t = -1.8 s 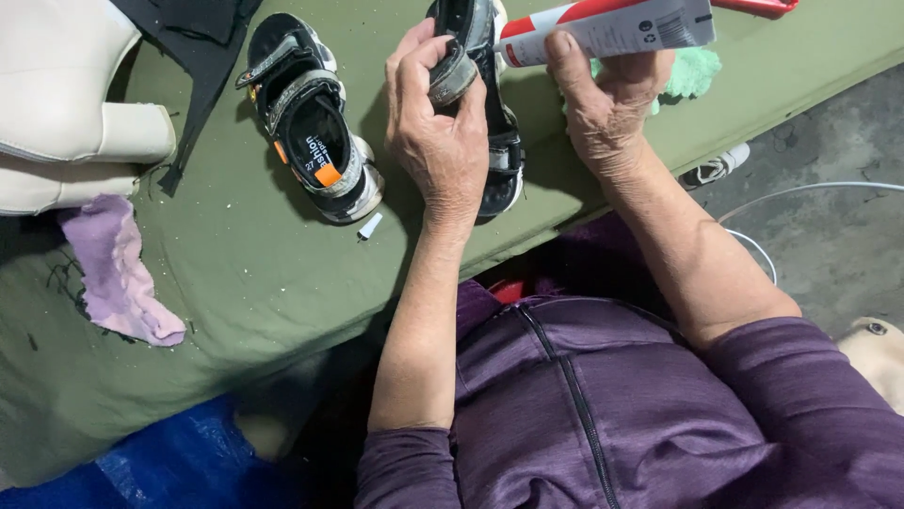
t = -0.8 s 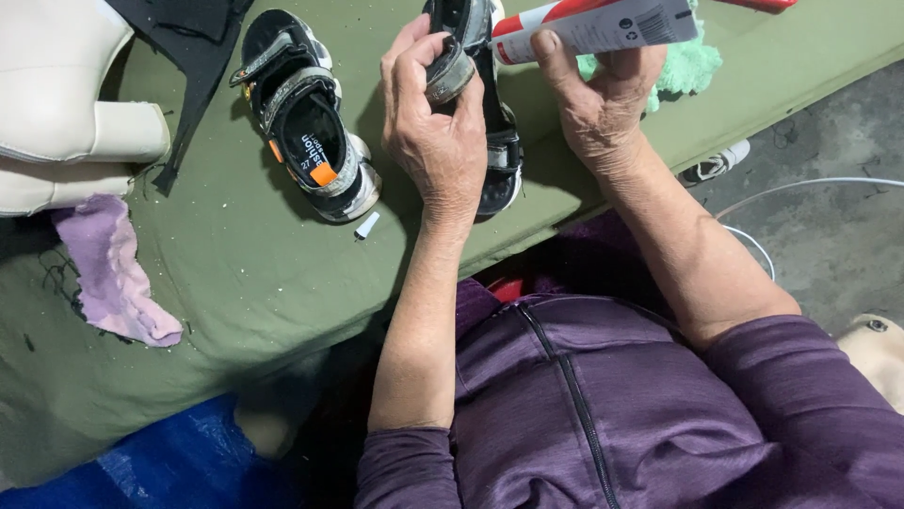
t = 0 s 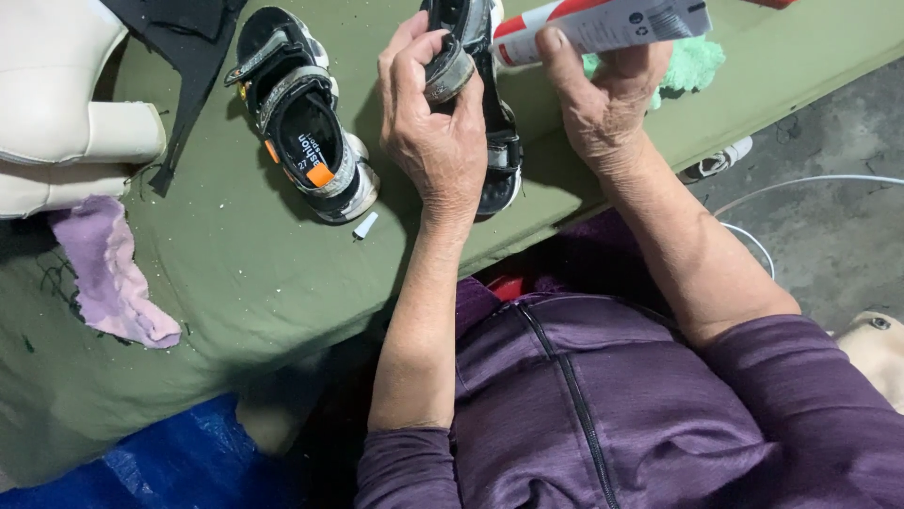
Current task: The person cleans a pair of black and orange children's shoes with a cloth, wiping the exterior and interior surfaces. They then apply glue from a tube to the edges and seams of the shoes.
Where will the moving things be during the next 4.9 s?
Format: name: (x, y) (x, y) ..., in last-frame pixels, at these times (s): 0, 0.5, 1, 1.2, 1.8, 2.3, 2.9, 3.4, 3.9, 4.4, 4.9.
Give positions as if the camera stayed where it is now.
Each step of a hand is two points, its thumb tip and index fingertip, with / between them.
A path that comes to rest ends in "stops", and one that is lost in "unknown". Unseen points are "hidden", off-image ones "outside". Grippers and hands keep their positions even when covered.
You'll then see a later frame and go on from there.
black and orange child's sandal: (475, 96) (474, 95) (476, 93) (480, 94) (479, 98) (492, 94) (488, 94) (486, 99) (484, 104) (447, 57) (441, 51)
white and red glue tube: (597, 24) (600, 25) outside outside outside outside outside outside outside outside outside
left hand: (463, 60)/(445, 45) (460, 60)/(444, 43) (498, 77)/(466, 47) (475, 94)/(478, 53) (461, 90)/(479, 58) (485, 96)/(509, 57) (494, 97)/(514, 66) (488, 93)/(513, 68) (411, 101)/(401, 35) (396, 64)/outside (494, 130)/(456, 93)
right hand: (545, 33)/(576, 16) (548, 34)/(569, 27) outside outside outside outside outside outside outside outside outside

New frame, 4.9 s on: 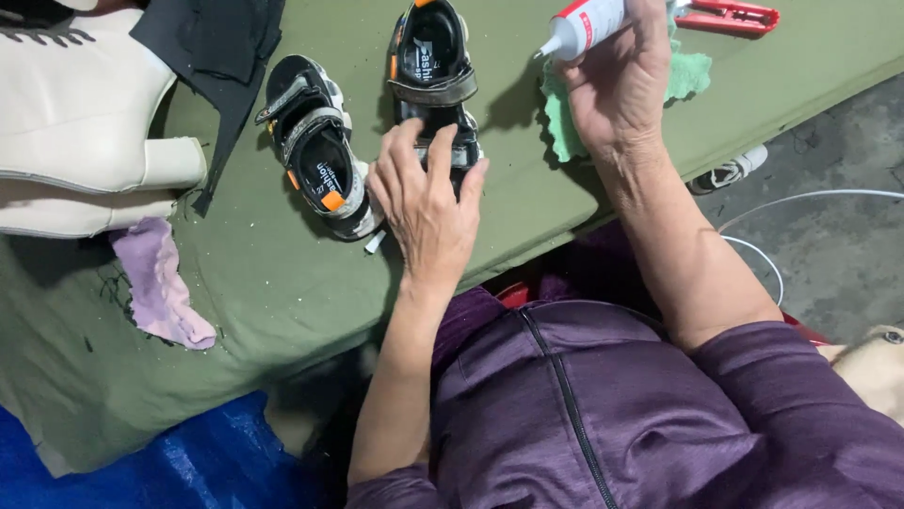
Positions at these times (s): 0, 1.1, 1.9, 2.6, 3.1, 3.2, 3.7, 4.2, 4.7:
black and orange child's sandal: (434, 96) (493, 144) (469, 121) (473, 125) (467, 132) (463, 125) (476, 109) (465, 92) (491, 86)
white and red glue tube: (600, 20) outside (570, 19) (560, 31) (554, 42) (551, 44) (568, 33) (562, 40) (626, 34)
left hand: (484, 159)/(448, 129) (445, 172)/(457, 194) (529, 153)/(488, 102) (502, 176)/(471, 130) (490, 191)/(435, 162) (513, 177)/(460, 141) (559, 163)/(477, 123) (507, 145)/(462, 142) (484, 152)/(493, 168)
right hand: outside outside outside/(560, 14) (579, 8)/(558, 21) (577, 13)/(553, 24) (577, 17)/(553, 25) (595, 8)/(558, 24) (582, 16)/(557, 26) (652, 4)/(627, 11)

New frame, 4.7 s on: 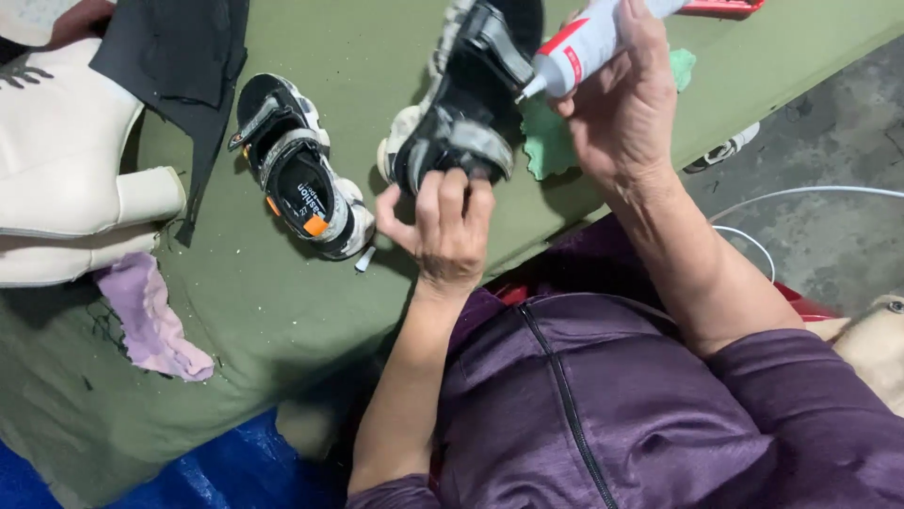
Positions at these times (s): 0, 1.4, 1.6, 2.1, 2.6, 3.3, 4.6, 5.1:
black and orange child's sandal: (463, 102) (431, 85) (431, 82) (419, 92) (427, 91) (397, 65) (425, 104) (426, 110)
white and red glue tube: (600, 35) (615, 20) (622, 11) (632, 16) outside outside outside outside
left hand: (462, 169)/(473, 185) (450, 140)/(427, 166) (453, 143)/(419, 158) (449, 144)/(415, 160) (465, 33)/outside outside/(405, 5) (442, 43)/(419, 38) (431, 74)/(418, 34)
right hand: (625, 4)/(600, 11) outside outside outside/(618, 9) outside outside outside outside

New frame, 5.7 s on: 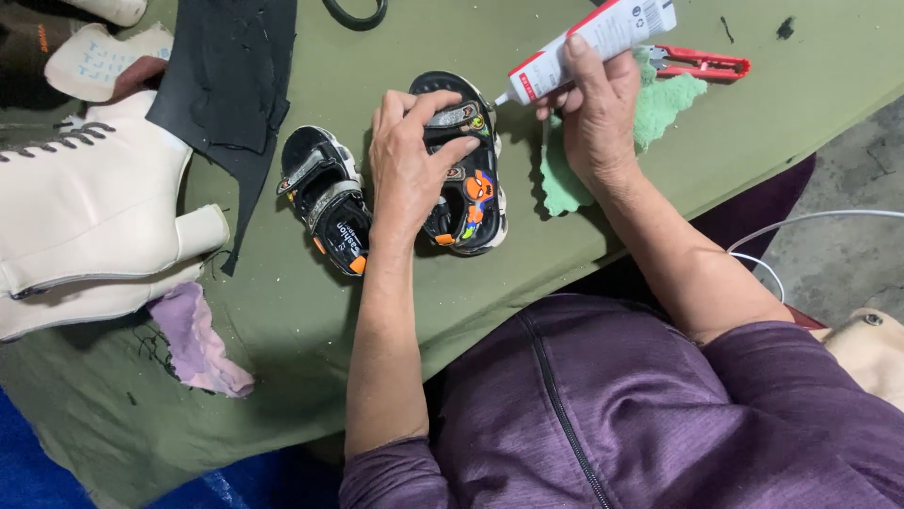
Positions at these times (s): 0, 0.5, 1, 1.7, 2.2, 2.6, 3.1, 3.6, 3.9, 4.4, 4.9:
black and orange child's sandal: (459, 164) (462, 163) (461, 163) (461, 164) (464, 163) (474, 159) stops
white and red glue tube: (590, 48) (575, 49) (566, 53) (570, 83) (614, 61) (617, 62) (618, 59) (623, 63) (617, 62) stops
left hand: (473, 143)/(456, 99) (467, 140)/(453, 109) (468, 140)/(452, 107) (468, 140)/(450, 107) (453, 134)/(452, 102) (464, 104)/(453, 106) (465, 117)/(451, 109) (475, 117)/(484, 100) (472, 109)/(482, 115) (471, 100)/(485, 105) (458, 109)/(489, 105)
right hand: (573, 44)/(570, 51) (548, 54)/(545, 60) (533, 58)/(525, 70) (532, 96)/(530, 102) (605, 53)/(600, 64) (602, 63)/(604, 65) (607, 59)/(601, 59) (611, 62)/(607, 62) (607, 64)/(606, 62) (604, 65)/(598, 63) (605, 62)/(597, 63)

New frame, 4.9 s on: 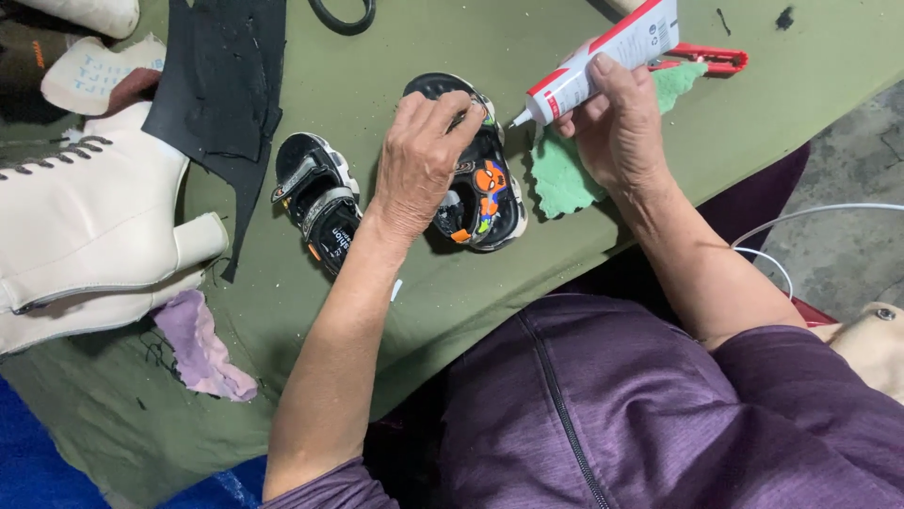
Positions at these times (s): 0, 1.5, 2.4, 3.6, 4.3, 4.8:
black and orange child's sandal: (466, 164) (466, 162) (464, 162) (459, 169) (421, 244) (412, 257)
left hand: (447, 112)/(477, 107) (454, 104)/(474, 110) (449, 110)/(472, 110) (428, 151)/(416, 125) (405, 157)/(478, 112) (408, 136)/(459, 97)
right hand: (593, 60)/(586, 61) (609, 53)/(597, 42) (598, 54)/(590, 45) (606, 57)/(594, 45) (618, 47)/(600, 35) (619, 50)/(600, 37)

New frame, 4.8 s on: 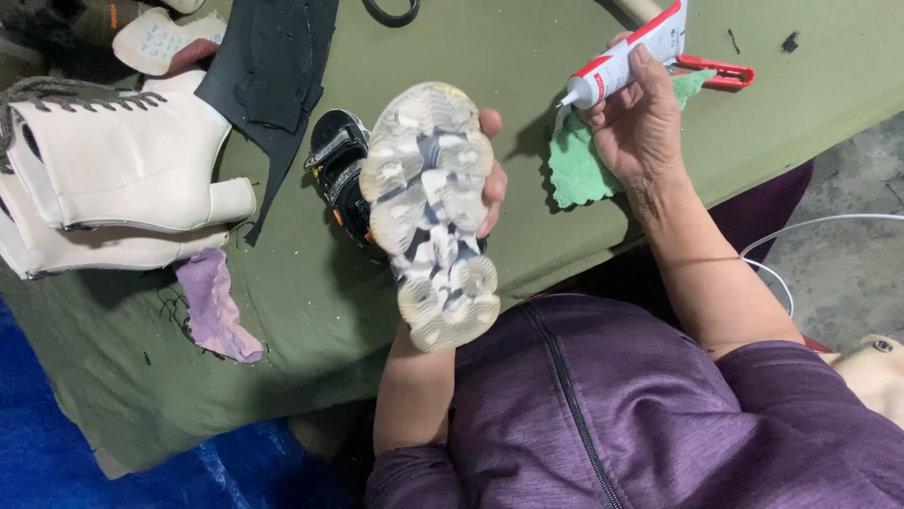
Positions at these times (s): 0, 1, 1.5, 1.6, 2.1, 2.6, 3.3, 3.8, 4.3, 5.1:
black and orange child's sandal: (431, 215) (507, 51) stops
black and orange child's sandal: (346, 178) (359, 189) (445, 181) (442, 183) (446, 179) (461, 182) (444, 190) (465, 185) stops
white and red glue tube: (627, 58) (626, 59) (619, 78) (613, 89) (529, 139) (570, 66) (558, 88) (564, 94) (554, 102) (544, 124)
left hand: (441, 101)/(489, 76) (354, 200)/(310, 151) (402, 206)/(407, 184) (399, 212)/(404, 183) (423, 210)/(415, 171) (449, 120)/(425, 116) (427, 154)/(410, 144) (452, 145)/(436, 132) stops
right hand: (635, 50)/(619, 41) (634, 50)/(619, 41) (625, 72)/(611, 65) (618, 80)/(603, 72) (528, 139)/(527, 136) (575, 57)/(567, 48) (557, 89)/(556, 78) (541, 103)/(551, 89) (529, 109)/(540, 94) (517, 129)/(533, 110)

